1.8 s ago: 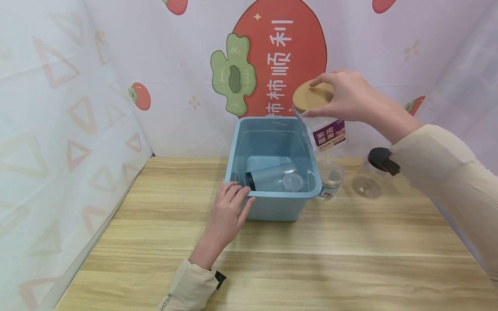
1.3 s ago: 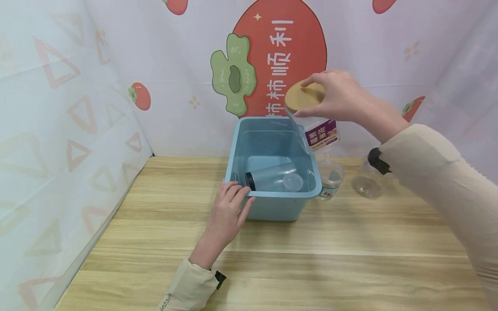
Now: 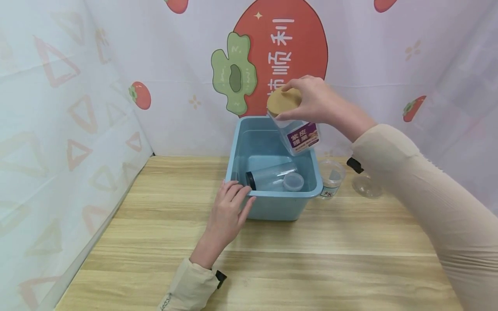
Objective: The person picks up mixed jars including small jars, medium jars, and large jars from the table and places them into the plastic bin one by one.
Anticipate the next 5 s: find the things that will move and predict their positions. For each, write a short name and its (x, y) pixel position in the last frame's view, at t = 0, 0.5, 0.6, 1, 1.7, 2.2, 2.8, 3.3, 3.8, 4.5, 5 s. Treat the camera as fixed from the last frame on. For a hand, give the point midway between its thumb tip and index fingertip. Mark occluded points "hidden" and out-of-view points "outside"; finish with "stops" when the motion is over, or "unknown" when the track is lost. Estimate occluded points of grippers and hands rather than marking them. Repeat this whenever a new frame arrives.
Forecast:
clear jar with gold lid and purple label: (293, 123) (288, 125) (287, 125) (284, 127) (278, 130) (271, 142) (263, 156) stops
right hand: (279, 102) (274, 105) (272, 105) (269, 109) (263, 112) (263, 113) (278, 112) (289, 113) (296, 115) (312, 123) (322, 129)

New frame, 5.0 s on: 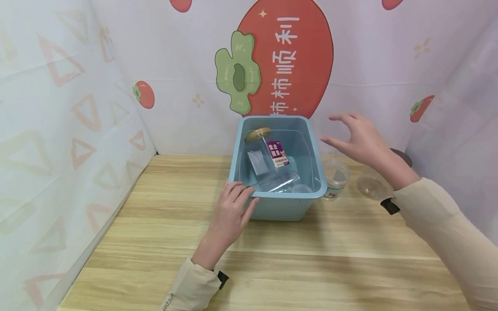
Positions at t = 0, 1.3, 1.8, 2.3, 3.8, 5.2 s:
right hand: (327, 129) (345, 145) (352, 150) (362, 151) (388, 150) (389, 154)

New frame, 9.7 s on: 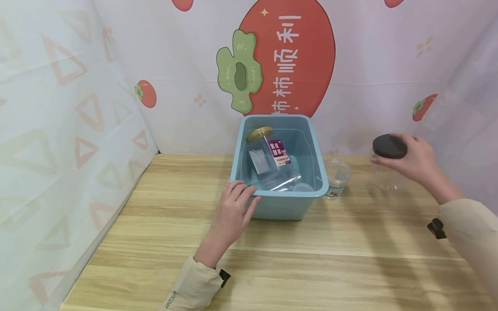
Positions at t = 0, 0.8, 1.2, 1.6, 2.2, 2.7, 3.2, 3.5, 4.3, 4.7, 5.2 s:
wide clear jar with black lid: (389, 168) (390, 161) (391, 157) (391, 152) (390, 149) (388, 145) (385, 142) (381, 139) (376, 134) (370, 132) (359, 129)
right hand: (385, 147) (385, 142) (384, 138) (385, 135) (383, 131) (380, 127) (374, 123) (370, 121) (361, 116) (356, 115) (344, 112)

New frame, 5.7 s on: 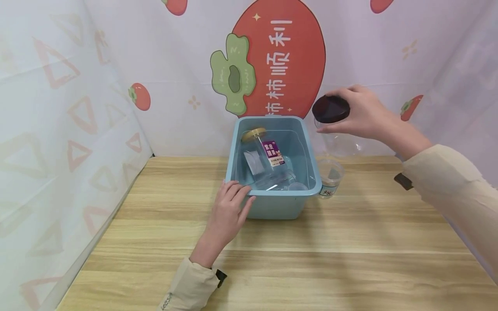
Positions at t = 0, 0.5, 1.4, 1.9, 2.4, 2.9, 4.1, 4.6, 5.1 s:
wide clear jar with black lid: (338, 128) (329, 129) (315, 133) (306, 136) (295, 141) (290, 145) (263, 169) stops
right hand: (324, 112) (314, 113) (293, 117) (284, 119) (274, 125) (269, 132) (288, 128) (295, 129) (306, 130)

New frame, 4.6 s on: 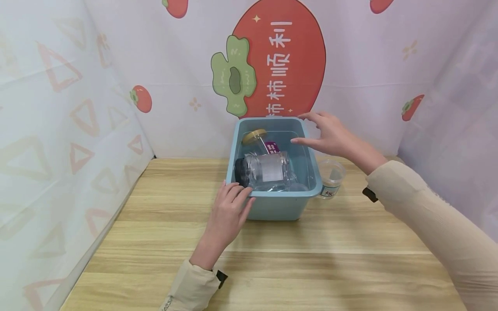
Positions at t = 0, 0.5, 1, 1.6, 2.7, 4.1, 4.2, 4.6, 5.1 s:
right hand: (296, 130) (307, 131) (318, 135) (325, 142) (329, 159) (327, 170) stops

